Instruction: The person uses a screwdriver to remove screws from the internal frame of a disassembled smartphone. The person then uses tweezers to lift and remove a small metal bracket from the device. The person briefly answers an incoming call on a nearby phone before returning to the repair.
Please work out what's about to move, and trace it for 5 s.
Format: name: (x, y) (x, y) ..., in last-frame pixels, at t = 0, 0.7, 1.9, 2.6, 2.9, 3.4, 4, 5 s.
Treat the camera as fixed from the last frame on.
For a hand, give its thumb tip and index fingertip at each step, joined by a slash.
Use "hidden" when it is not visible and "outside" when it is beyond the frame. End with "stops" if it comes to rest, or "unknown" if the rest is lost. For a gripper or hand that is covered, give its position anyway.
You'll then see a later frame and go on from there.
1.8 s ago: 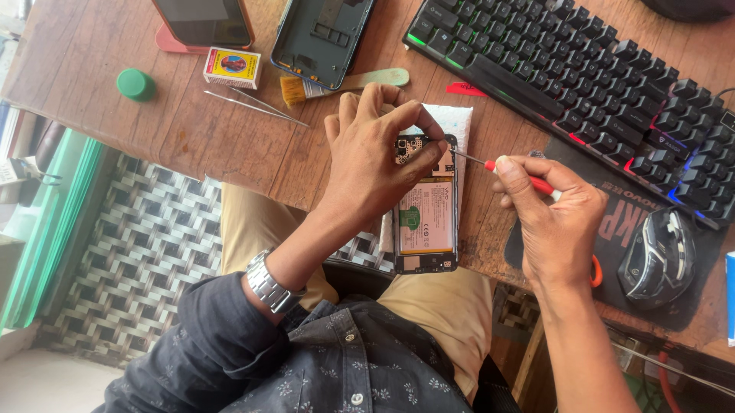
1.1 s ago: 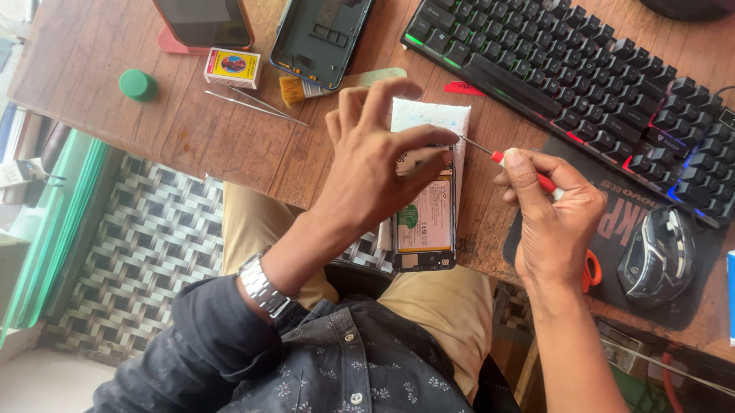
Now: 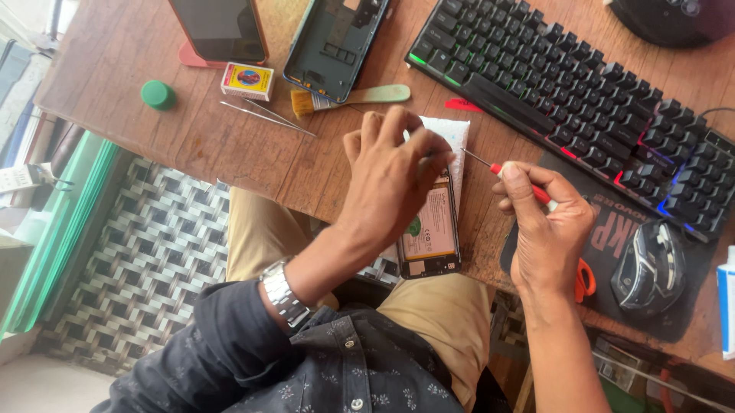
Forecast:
red and white screwdriver: (509, 177) (537, 183) (479, 145) (476, 145) (475, 146) (473, 146) (473, 145) (470, 151)
left hand: (445, 161)/(444, 153) (318, 54)/(323, 33) (424, 187)/(413, 146) stops
right hand: (509, 173)/(507, 168) (533, 176)/(543, 168) (474, 144)/(494, 140) (460, 145)/(467, 131) (465, 160)/(455, 126) (475, 145)/(474, 131) (473, 164)/(464, 139) (483, 170)/(467, 152)

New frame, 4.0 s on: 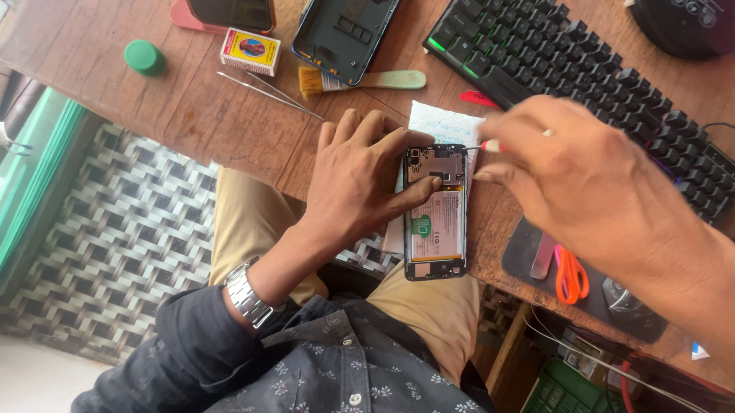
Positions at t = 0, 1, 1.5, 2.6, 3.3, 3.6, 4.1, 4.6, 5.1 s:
red and white screwdriver: (495, 146) (493, 152) (489, 165) (453, 151) (368, 36) (348, 45) (456, 131) (471, 206) (489, 205)
left hand: (434, 186)/(424, 141) (433, 186)/(424, 142) (429, 187)/(418, 143) (433, 190)/(419, 142) (436, 188)/(423, 136) (432, 185)/(408, 137) (438, 187)/(424, 136) (438, 187)/(423, 140) (352, 123)/(328, 76)
right hand: (493, 165)/(485, 138) (504, 172)/(491, 152) (482, 160)/(481, 145) (460, 165)/(471, 145) (368, 48)/(382, 46) (343, 43)/(362, 43) (443, 106)/(455, 89) (460, 190)/(470, 173) (475, 179)/(481, 165)

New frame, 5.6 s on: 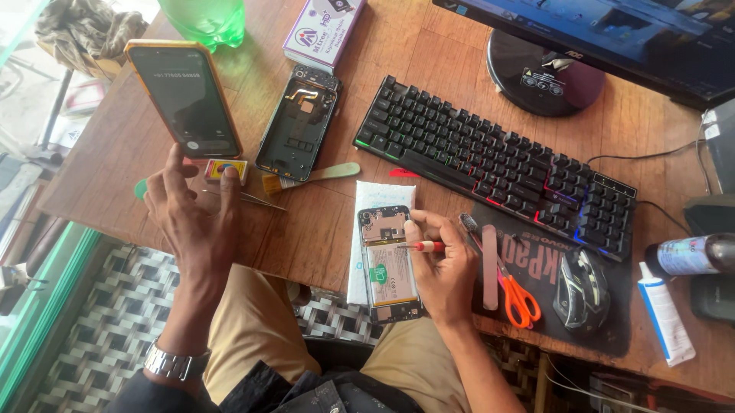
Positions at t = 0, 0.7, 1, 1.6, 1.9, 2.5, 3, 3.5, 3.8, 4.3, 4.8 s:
red and white screwdriver: (420, 245) (419, 245) (418, 244) (417, 244) (417, 244) (417, 243) (417, 243) (419, 243) (418, 243) (428, 242) (447, 214)
left hand: (232, 173)/(176, 142) (235, 166)/(182, 139) (236, 165)/(183, 139) (240, 165)/(186, 138) (242, 165)/(191, 140) (235, 166)/(198, 151) (251, 168)/(221, 150) (242, 164)/(177, 136) (248, 165)/(184, 135) (239, 170)/(202, 158) (374, 239)/(342, 188)
right hand: (407, 227)/(415, 216) (406, 226)/(413, 215) (405, 226)/(413, 214) (406, 225)/(414, 215) (405, 226)/(411, 215) (406, 225)/(414, 214) (405, 225)/(413, 214) (407, 224)/(414, 213) (407, 225)/(414, 214) (416, 224)/(421, 213) (446, 220)/(457, 201)

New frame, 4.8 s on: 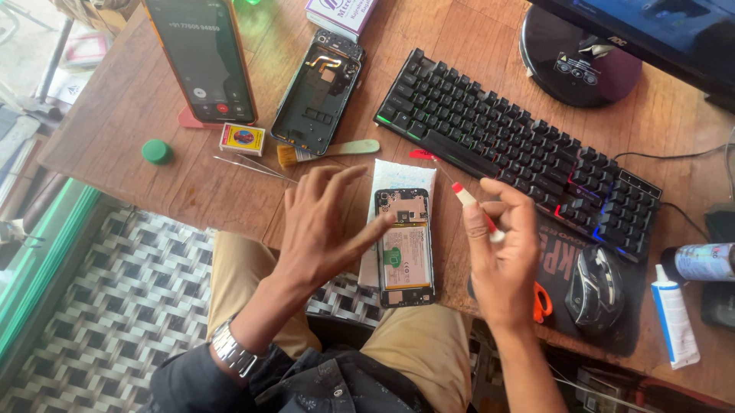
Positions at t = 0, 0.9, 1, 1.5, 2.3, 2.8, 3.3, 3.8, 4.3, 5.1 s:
red and white screwdriver: (469, 202) (454, 183) (452, 183) (446, 176) (440, 181) (437, 178) (438, 182) (435, 185) (452, 195) (478, 212)
left hand: (389, 223)/(360, 167) (401, 240)/(380, 184) (401, 239)/(380, 184) (402, 239)/(380, 184) (403, 236)/(384, 182) (392, 231)/(382, 176) (392, 231)/(408, 198) (414, 204)/(408, 172) (415, 205)/(417, 189) (419, 199)/(418, 190)
right hand: (468, 209)/(480, 190) (449, 183)/(470, 168) (445, 183)/(465, 167) (431, 178)/(446, 169) (438, 177)/(462, 179) (424, 183)/(429, 169) (425, 189)/(426, 173) (423, 190)/(424, 170) (428, 197)/(424, 181) (475, 213)/(487, 194)

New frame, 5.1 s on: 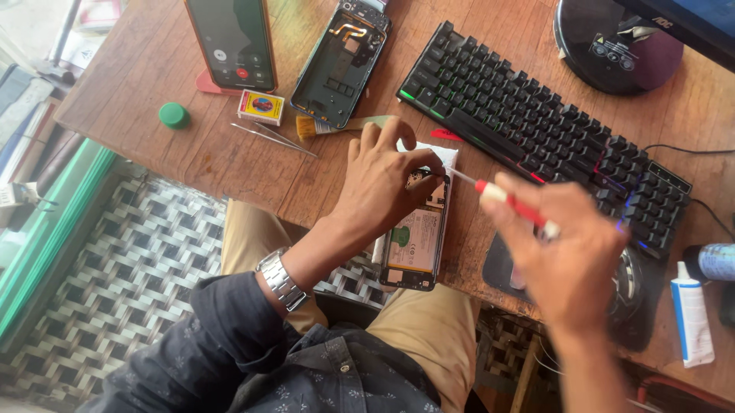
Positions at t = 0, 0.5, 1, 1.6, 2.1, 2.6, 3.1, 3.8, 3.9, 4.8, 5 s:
red and white screwdriver: (501, 197) (419, 245) (414, 230) (409, 223) (463, 226) (502, 195) (468, 166) (457, 169) (455, 168) (429, 172) hidden
left hand: (437, 182)/(436, 172) (432, 170)/(421, 163) (427, 174)/(424, 167) (380, 102)/(375, 97) (330, 99)/(326, 96) (418, 200)/(389, 149) (431, 213)/(400, 165) (426, 205)/(395, 164) stops
right hand: (498, 199)/(511, 179) (412, 252)/(421, 238) (407, 236)/(414, 213) (408, 230)/(415, 205) (454, 228)/(481, 221) (494, 196)/(506, 193) (455, 165)/(479, 156) (445, 169)/(468, 157) (442, 167)/(467, 155) (445, 176)/(481, 180) (420, 172)/(424, 165)

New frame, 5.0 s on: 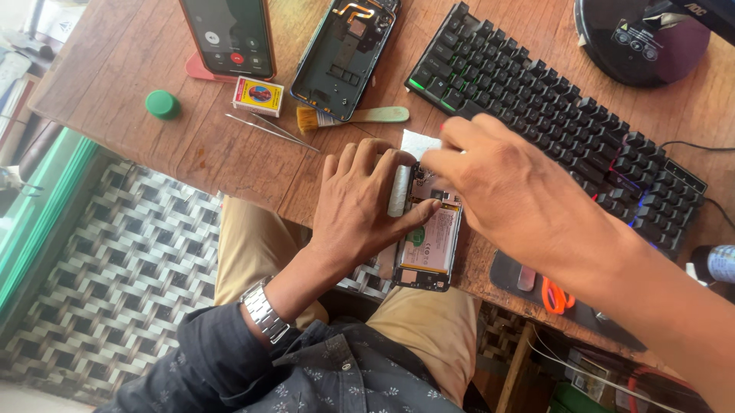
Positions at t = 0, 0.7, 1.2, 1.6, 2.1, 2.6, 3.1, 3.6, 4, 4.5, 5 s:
red and white screwdriver: hidden hidden hidden hidden hidden (489, 175) (498, 211) (482, 235) (464, 246) (462, 241) (461, 240)
left hand: (437, 207)/(406, 159) (435, 205)/(416, 162) (435, 207)/(427, 158) (435, 208)/(422, 171) (435, 207)/(421, 170) (434, 212)/(424, 171) (430, 184)/(432, 179) (435, 180)/(430, 171) (424, 174)/(428, 167) (430, 169)/(428, 161) (419, 163)/(410, 171)
right hand: (436, 178)/(440, 170) (430, 186)/(431, 160) (460, 176)/(443, 167) (453, 174)/(480, 177) (451, 175)/(481, 172) (480, 181)/(471, 163) (494, 210)/(498, 196) (478, 236)/(482, 222) (459, 247)/(464, 232) stops

